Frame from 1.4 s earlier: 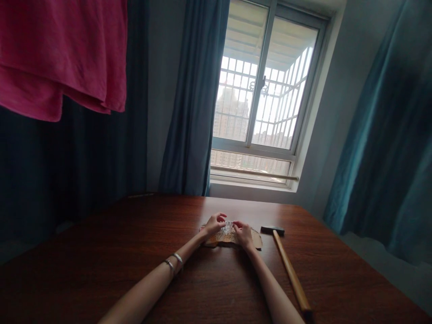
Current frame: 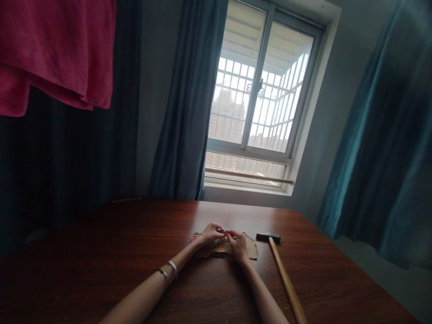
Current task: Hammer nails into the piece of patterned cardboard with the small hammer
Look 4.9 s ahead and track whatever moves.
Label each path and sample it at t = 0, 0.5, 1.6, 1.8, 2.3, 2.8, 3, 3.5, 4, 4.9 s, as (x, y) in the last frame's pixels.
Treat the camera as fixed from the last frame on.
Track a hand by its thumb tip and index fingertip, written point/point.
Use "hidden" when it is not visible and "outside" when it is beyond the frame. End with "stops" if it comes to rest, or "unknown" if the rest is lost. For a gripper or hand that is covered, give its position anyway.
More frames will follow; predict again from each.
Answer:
small wooden-handled hammer: (281, 268) (281, 268) (276, 254) (266, 247) (245, 250) (244, 248) (245, 247) (242, 249) stops
left hand: (226, 235)/(224, 236) (226, 235)/(224, 237) (224, 236)/(225, 236) (224, 236)/(225, 236) (224, 236)/(225, 236) (224, 236)/(225, 235) (224, 236)/(225, 235) (222, 236)/(223, 235) (223, 235)/(223, 235) (216, 236)/(216, 235)
right hand: (228, 233)/(224, 232) (228, 234)/(224, 232) (279, 266)/(278, 274) (268, 257)/(268, 265) (250, 253)/(249, 263) (250, 252)/(249, 262) (250, 250)/(250, 259) (248, 250)/(248, 261) stops

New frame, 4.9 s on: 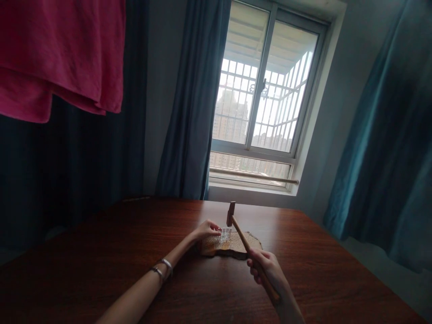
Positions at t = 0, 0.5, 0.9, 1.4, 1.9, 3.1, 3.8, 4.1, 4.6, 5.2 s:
small wooden-handled hammer: (246, 246) (235, 247) (238, 245) (273, 250) (273, 253) (269, 238) stops
right hand: (251, 247)/(251, 259) (241, 249)/(241, 259) (245, 250)/(243, 259) (277, 262)/(273, 258) (278, 267)/(276, 259) (242, 234)/(239, 226) (235, 245)/(237, 240) unknown

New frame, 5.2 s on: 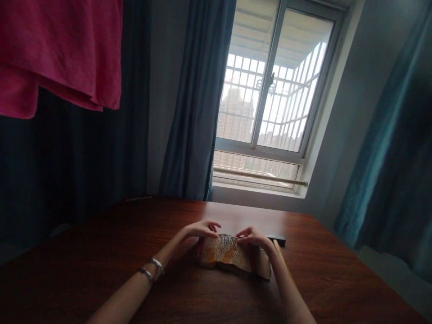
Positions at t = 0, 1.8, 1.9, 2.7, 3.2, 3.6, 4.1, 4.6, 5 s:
small wooden-handled hammer: (282, 259) (301, 286) (300, 285) (213, 226) (161, 230) (158, 232) (156, 234) (152, 234) (148, 239)
patterned cardboard piece: (232, 254) hidden hidden hidden (310, 261) (296, 261) (212, 264) (173, 270) (172, 271)
left hand: (215, 236)/(221, 227) (300, 281)/(282, 245) (299, 280)/(282, 246) (210, 228)/(212, 216) (164, 230)/(166, 221) (163, 230)/(164, 222) (163, 231)/(166, 223) (162, 231)/(163, 227) (160, 230)/(162, 229)

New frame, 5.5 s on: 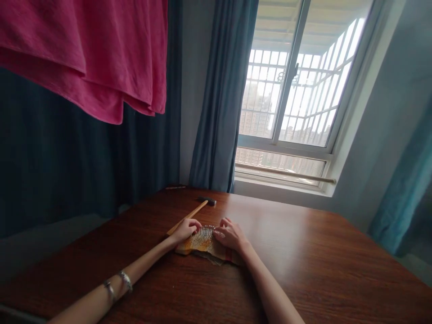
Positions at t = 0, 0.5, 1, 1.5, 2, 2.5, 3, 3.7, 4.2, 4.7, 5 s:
left hand: (196, 229)/(202, 230) (202, 233)/(202, 233) (202, 233)/(202, 235) (202, 227)/(201, 230) (204, 223)/(201, 223) (204, 229)/(204, 230) (204, 226)/(204, 230) (202, 223)/(202, 224) (205, 232)/(205, 234) (205, 229)/(204, 234) (201, 221)/(199, 224)
right hand: (217, 234)/(215, 233) (216, 235)/(214, 234) (218, 226)/(215, 228) (222, 222)/(220, 222) (222, 224)/(218, 224) (215, 231)/(213, 231) (212, 226)/(213, 228) unknown

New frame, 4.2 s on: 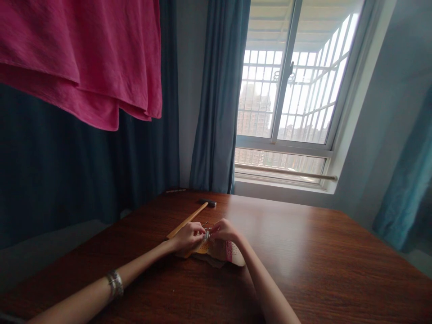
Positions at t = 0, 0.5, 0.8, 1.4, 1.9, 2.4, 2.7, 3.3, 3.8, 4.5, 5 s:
left hand: (204, 235)/(205, 237) (205, 232)/(204, 236) (201, 224)/(199, 227) (205, 233)/(205, 234) (207, 236)/(206, 237) (210, 234)/(207, 239) (206, 225)/(204, 227) (202, 225)/(200, 226) (205, 224)/(202, 224) (202, 262)/(216, 234) (199, 262)/(214, 237)
right hand: (213, 236)/(211, 234) (213, 225)/(213, 226) (218, 226)/(219, 226) (218, 227)/(216, 225) (211, 235)/(211, 237) (214, 226)/(212, 225) (219, 222)/(218, 221) (221, 225)/(221, 226) (221, 225)/(228, 222) (222, 243)/(226, 238) (217, 243)/(224, 240)

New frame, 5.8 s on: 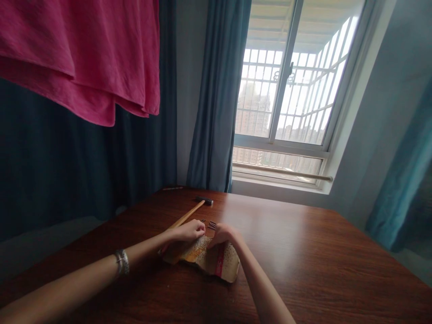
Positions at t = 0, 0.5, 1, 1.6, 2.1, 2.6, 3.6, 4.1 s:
patterned cardboard piece: (202, 256) (195, 260) (195, 260) (199, 259) (204, 264) (203, 263) (250, 239) (251, 237)
left hand: (206, 232)/(204, 237) (191, 235)/(195, 237) unknown
right hand: (210, 250)/(213, 239) (221, 231)/(220, 227) (208, 230)/(201, 226) (215, 263)/(217, 256) (208, 258)/(212, 249) (209, 259)/(212, 253) (257, 235)/(255, 228) (259, 233)/(258, 229)

